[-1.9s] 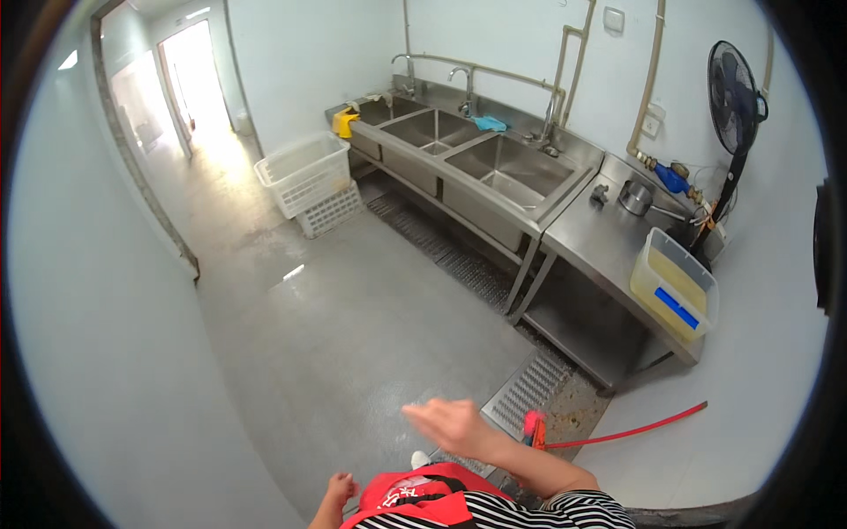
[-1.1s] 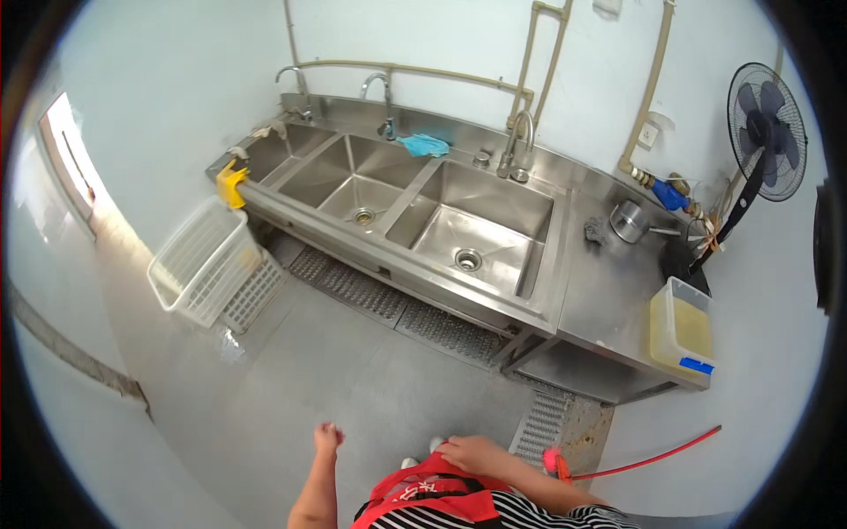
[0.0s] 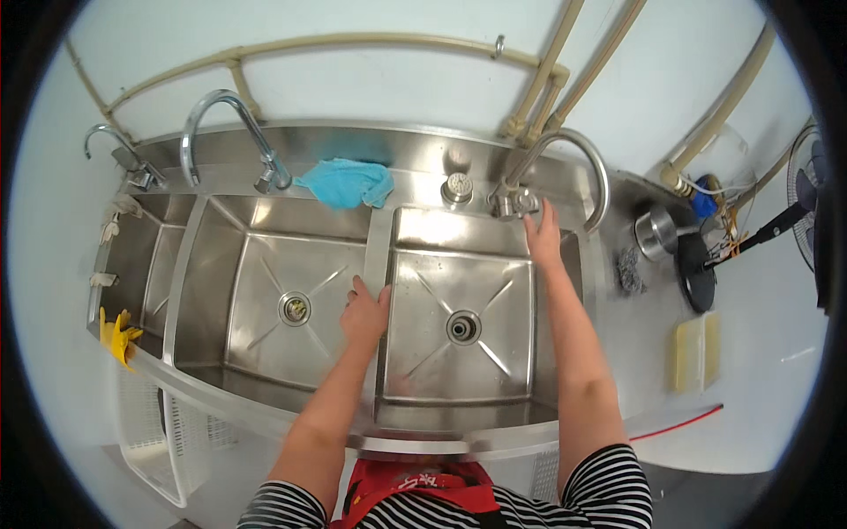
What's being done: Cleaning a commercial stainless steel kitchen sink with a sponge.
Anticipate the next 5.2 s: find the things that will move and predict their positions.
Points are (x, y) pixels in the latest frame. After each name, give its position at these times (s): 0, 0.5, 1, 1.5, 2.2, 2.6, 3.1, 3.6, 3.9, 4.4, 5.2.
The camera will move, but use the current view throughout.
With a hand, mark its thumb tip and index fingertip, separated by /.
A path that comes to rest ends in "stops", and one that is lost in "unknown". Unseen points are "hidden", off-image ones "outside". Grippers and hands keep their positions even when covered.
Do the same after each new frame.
blue cleaning cloth: (347, 183) (347, 183) (347, 183) (347, 183) (407, 297) (449, 347) (409, 393) (515, 278) (501, 264) (451, 227) (447, 356)
perforated metal drain strainer: (458, 188) (458, 188) (458, 188) (458, 188) (458, 188) (458, 188) (458, 188) (458, 188) (458, 188) (441, 192) (444, 342)
left hand: (388, 293)/(355, 281) (384, 295)/(353, 287) (379, 293)/(349, 287) (385, 298)/(354, 292) (374, 302)/(343, 296) (370, 299)/(338, 294) stops
right hand: (527, 219)/(540, 202) (526, 235)/(529, 226) (515, 226)/(506, 223) (373, 201)/(374, 181) (407, 315)/(415, 294) (454, 350)/(443, 340) (413, 395)/(401, 384) (522, 266)/(511, 269) (514, 238)/(494, 239) (435, 212)/(440, 185) (443, 356)/(446, 344)

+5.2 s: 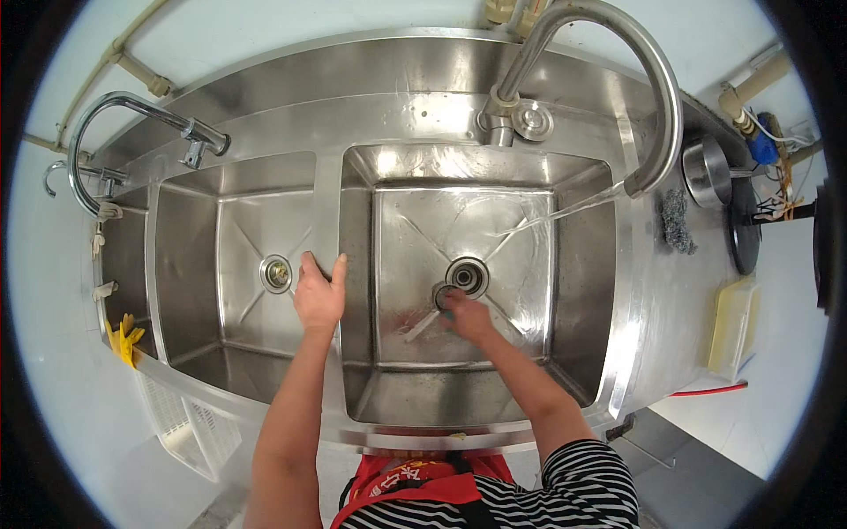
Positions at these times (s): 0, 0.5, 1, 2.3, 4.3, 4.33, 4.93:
blue cleaning cloth: (450, 315) (467, 314) (489, 319) (733, 306) (351, 293) (347, 270) (352, 297)
perforated metal drain strainer: (447, 296) (468, 278) stops
left hand: (342, 260)/(311, 261) (341, 258)/(311, 258) (331, 249)/(303, 248) (420, 294)/(419, 296) (324, 269)/(306, 264) (325, 268)/(307, 262) (330, 262)/(313, 264)
right hand: (447, 313)/(452, 297) (460, 299)/(471, 283) (486, 297)/(481, 297) (732, 313)/(744, 297) (350, 297)/(354, 290) (349, 271)/(353, 266) (352, 279)/(358, 269)

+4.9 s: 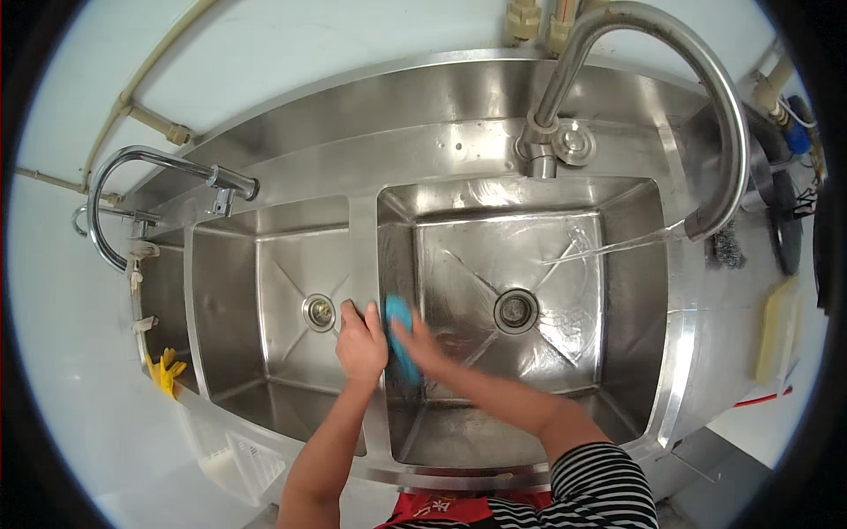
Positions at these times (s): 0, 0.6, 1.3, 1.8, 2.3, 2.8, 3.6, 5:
blue cleaning cloth: (401, 335) (402, 339) (568, 385) (506, 438) (440, 414) (630, 267) (656, 189) (507, 439)
right hand: (400, 317)/(406, 305) (401, 326)/(404, 327) (558, 399)/(569, 387) (519, 443)/(515, 431) (462, 421)/(463, 411) (631, 283)/(628, 269) (653, 238)/(650, 224) (515, 445)/(515, 433)

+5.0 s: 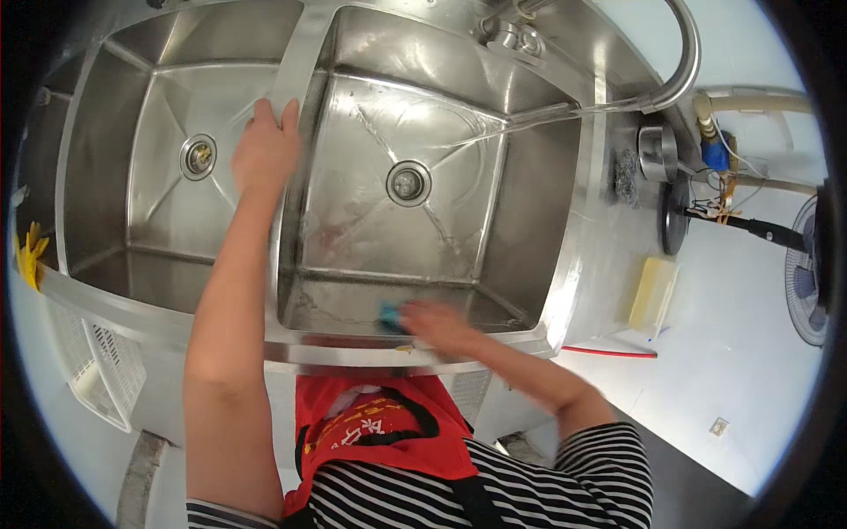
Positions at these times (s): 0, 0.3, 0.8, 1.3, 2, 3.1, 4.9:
blue cleaning cloth: (393, 316) (405, 293) (325, 287) (463, 72) (501, 107) (333, 111) (420, 93)
left hand: (292, 104)/(267, 112) (287, 107)/(258, 113) (287, 110)/(259, 116) (282, 116)/(254, 124) (283, 120)/(255, 127) (282, 119)/(254, 123) (267, 118)/(242, 132)
right hand: (404, 323)/(401, 311) (413, 299)/(410, 292) (331, 282)/(329, 270) (473, 70)/(488, 76) (493, 102)/(500, 101) (338, 135)/(323, 129) (432, 89)/(427, 89)

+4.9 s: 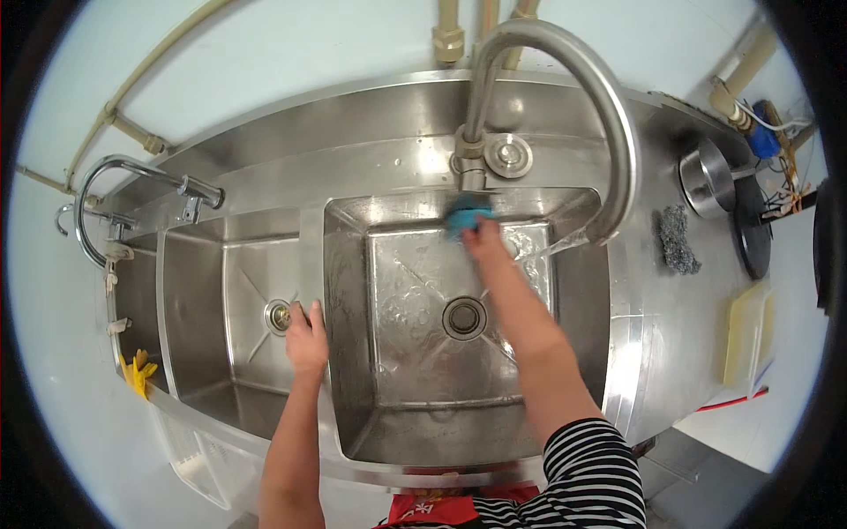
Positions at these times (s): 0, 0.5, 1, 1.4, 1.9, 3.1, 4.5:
blue cleaning cloth: (467, 220) (563, 202) (395, 278) (418, 390) (388, 266) (370, 249) (386, 370)
left hand: (314, 303)/(302, 311) (312, 306)/(298, 308) (324, 301)/(311, 309) (327, 299)/(313, 308) (340, 292)/(322, 296) (324, 302)/(309, 306) (322, 300)/(308, 308)
right hand: (476, 211)/(472, 213) (567, 197)/(563, 198) (395, 303)/(388, 286) (426, 407)/(414, 397) (378, 278)/(387, 262) (362, 259)/(371, 246) (369, 362)/(378, 366)

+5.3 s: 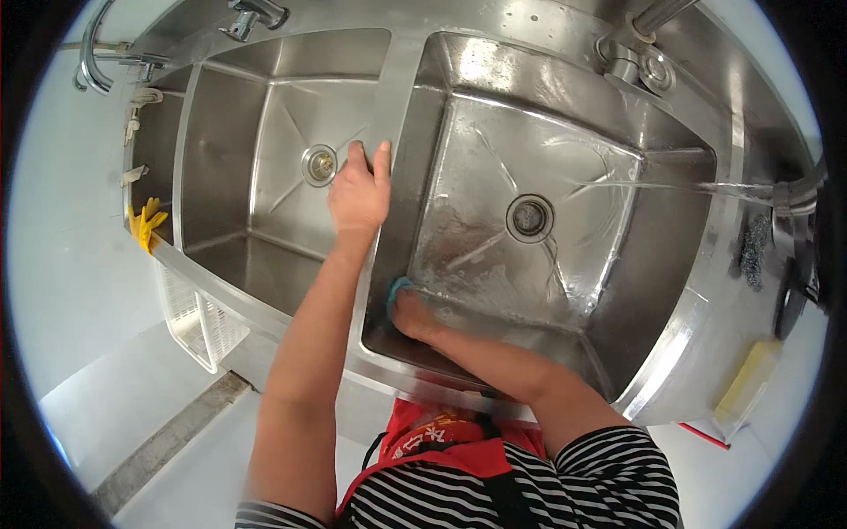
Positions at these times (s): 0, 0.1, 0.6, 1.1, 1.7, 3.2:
blue cleaning cloth: (398, 292) (399, 303) (418, 284) (523, 343) (602, 330) (542, 321)
right hand: (394, 304)/(401, 298) (403, 319)/(408, 315) (407, 296)/(412, 290) (522, 347)/(525, 336) (576, 345)/(578, 342) (540, 311)/(537, 305)

